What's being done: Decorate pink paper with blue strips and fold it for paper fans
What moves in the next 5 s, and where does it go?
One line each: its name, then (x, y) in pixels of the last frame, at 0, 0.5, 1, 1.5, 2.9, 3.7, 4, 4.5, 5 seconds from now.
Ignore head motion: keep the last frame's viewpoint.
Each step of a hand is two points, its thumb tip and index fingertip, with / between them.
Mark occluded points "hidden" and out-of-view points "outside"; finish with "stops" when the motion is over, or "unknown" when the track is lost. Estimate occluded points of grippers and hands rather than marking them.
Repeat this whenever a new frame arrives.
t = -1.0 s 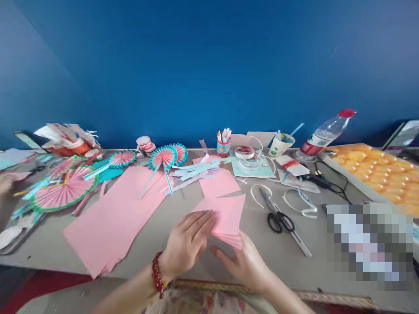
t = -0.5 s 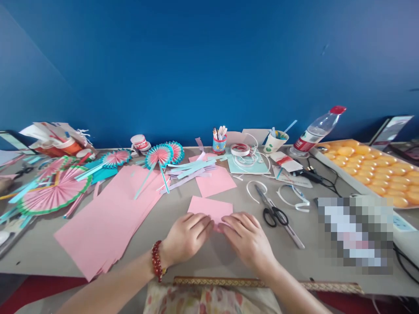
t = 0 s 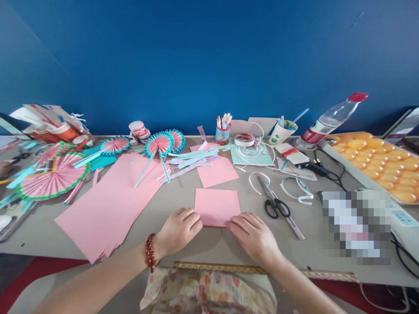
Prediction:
left hand: (197, 224)/(198, 226) (193, 224)/(197, 226) (197, 214)/(197, 216) (198, 214)/(196, 217) (197, 213)/(197, 216) (198, 213)/(196, 216) (198, 213)/(195, 217) (197, 217)/(209, 215) (197, 227)/(213, 219)
right hand: (233, 226)/(227, 226) (232, 227)/(229, 227) (229, 216)/(229, 220) (228, 214)/(230, 217) (232, 214)/(237, 217) (231, 215)/(235, 216) (230, 216)/(235, 217) (235, 219)/(224, 218) (229, 228)/(218, 221)

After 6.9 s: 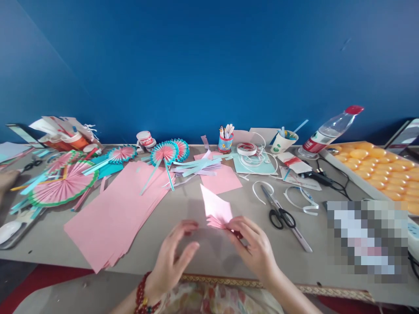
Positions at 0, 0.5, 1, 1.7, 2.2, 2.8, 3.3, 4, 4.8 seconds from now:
pleated pink paper with blue strips: (217, 210) (216, 215) (214, 215) (210, 216) (211, 211) stops
left hand: (194, 241)/(197, 227) (202, 225)/(214, 217) (201, 231)/(204, 230) (198, 227)/(198, 228) (196, 217)/(195, 221) (197, 216)/(195, 218) stops
right hand: (231, 230)/(225, 232) (239, 235)/(233, 235) (232, 232)/(227, 235) (228, 231)/(227, 234) (226, 220)/(227, 224) (226, 218)/(226, 222) stops

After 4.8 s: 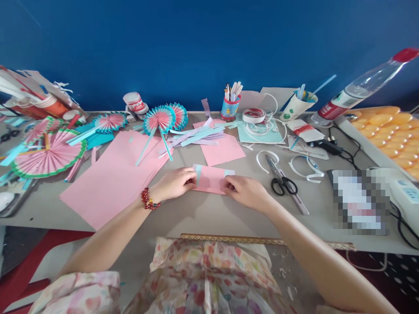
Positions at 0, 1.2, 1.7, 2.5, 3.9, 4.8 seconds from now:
left hand: (195, 184)/(192, 186) (196, 184)/(193, 186) (196, 184)/(193, 186) (196, 184)/(193, 187) (193, 185)/(194, 187) (188, 210)/(198, 186)
right hand: (226, 187)/(228, 190) (227, 188)/(232, 193) (227, 190)/(231, 193) (226, 189)/(230, 192) (229, 191)/(229, 193) (240, 207)/(227, 196)

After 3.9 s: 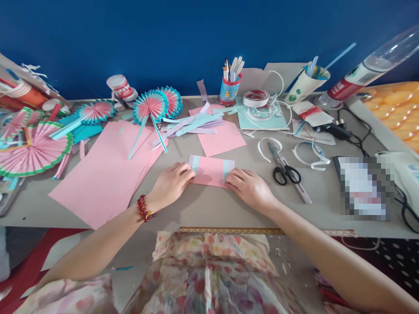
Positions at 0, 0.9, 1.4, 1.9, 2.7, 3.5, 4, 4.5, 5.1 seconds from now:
pleated pink paper with blue strips: (211, 171) (211, 168) (211, 169) (211, 173) (229, 175) (211, 172) stops
left hand: (190, 178)/(191, 180) (186, 204)/(195, 179) (196, 217)/(204, 183) (194, 203)/(197, 176) (211, 189)/(222, 177) (199, 184)/(201, 184) (197, 185)/(195, 188) (198, 176)/(196, 179) (197, 174)/(196, 176)
right hand: (228, 182)/(228, 184) (240, 199)/(226, 188) (238, 203)/(228, 188) (242, 196)/(229, 188) (211, 204)/(210, 194) (234, 184)/(228, 184) (228, 186)/(227, 189) (225, 177)/(225, 180) (218, 176)/(225, 178)

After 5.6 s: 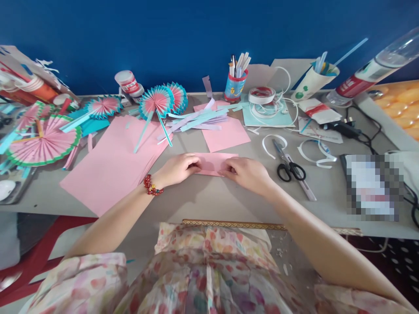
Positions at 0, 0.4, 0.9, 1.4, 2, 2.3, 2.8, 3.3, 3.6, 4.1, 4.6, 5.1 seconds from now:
right hand: (222, 170)/(228, 173) (222, 170)/(229, 173) (235, 170)/(240, 173) (238, 170)/(239, 173) stops

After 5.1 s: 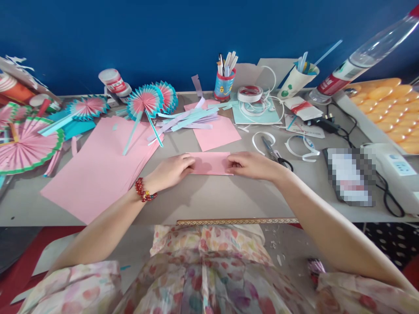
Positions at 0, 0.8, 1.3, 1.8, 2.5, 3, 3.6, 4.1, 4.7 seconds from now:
pleated pink paper with blue strips: (211, 163) (208, 164) (208, 163) (208, 163) (209, 163) (200, 160) (212, 157) (212, 169) (211, 167)
left hand: (191, 167)/(193, 172) (191, 173)/(200, 172) (208, 195)/(214, 172) (195, 209)/(199, 173) (193, 203)/(196, 173) (194, 191)/(192, 167) (197, 167)/(208, 159) (191, 179)/(191, 184) (192, 170)/(193, 174)
right hand: (231, 169)/(232, 171) (233, 172)/(220, 171) (228, 179)/(216, 174) (248, 181)/(226, 174) (236, 177)/(227, 173) (223, 179)/(218, 177) (229, 175)/(220, 165) (232, 181)/(227, 182) (230, 173)/(230, 177)

